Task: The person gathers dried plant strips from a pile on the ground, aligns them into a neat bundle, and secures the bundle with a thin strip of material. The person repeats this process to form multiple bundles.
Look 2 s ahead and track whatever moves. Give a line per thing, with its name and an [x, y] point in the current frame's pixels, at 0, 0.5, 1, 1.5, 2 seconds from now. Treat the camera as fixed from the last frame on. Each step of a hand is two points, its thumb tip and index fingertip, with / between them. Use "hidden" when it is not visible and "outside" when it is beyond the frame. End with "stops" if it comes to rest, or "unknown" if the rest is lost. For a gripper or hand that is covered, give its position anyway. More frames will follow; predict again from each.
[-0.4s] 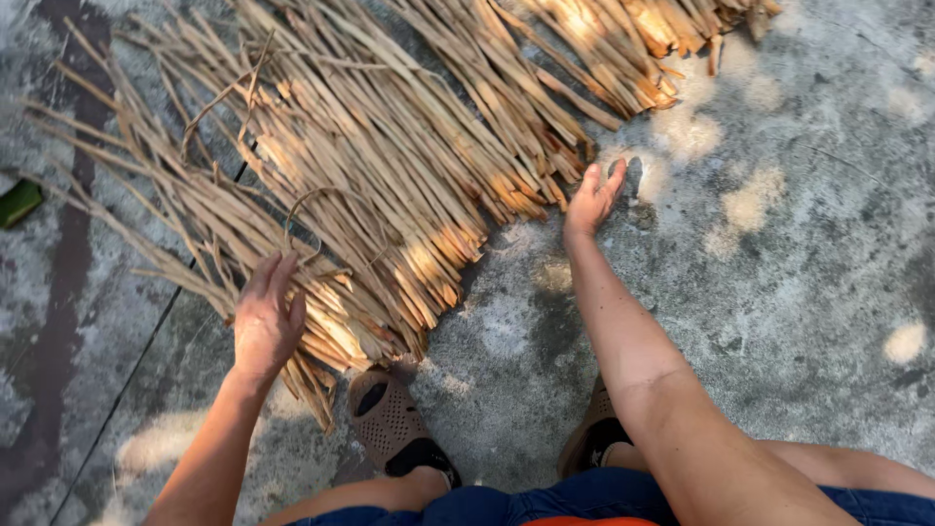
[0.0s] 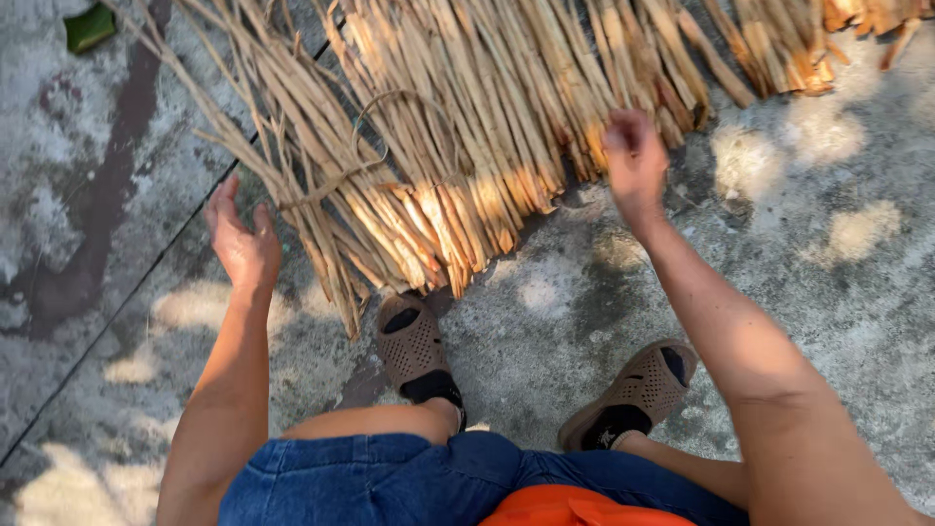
loose bundle of dried plant strips: [321, 153] [321, 153] [312, 145] [311, 151] [313, 132]
left hand: [258, 208]/[233, 177] [274, 226]/[261, 211] [362, 240]/[378, 223] [353, 251]/[364, 205] [369, 246]/[374, 214]
right hand: [597, 154]/[599, 139] [448, 305]/[435, 289] [464, 243]/[455, 198] [448, 243]/[435, 214] [509, 207]/[514, 162]

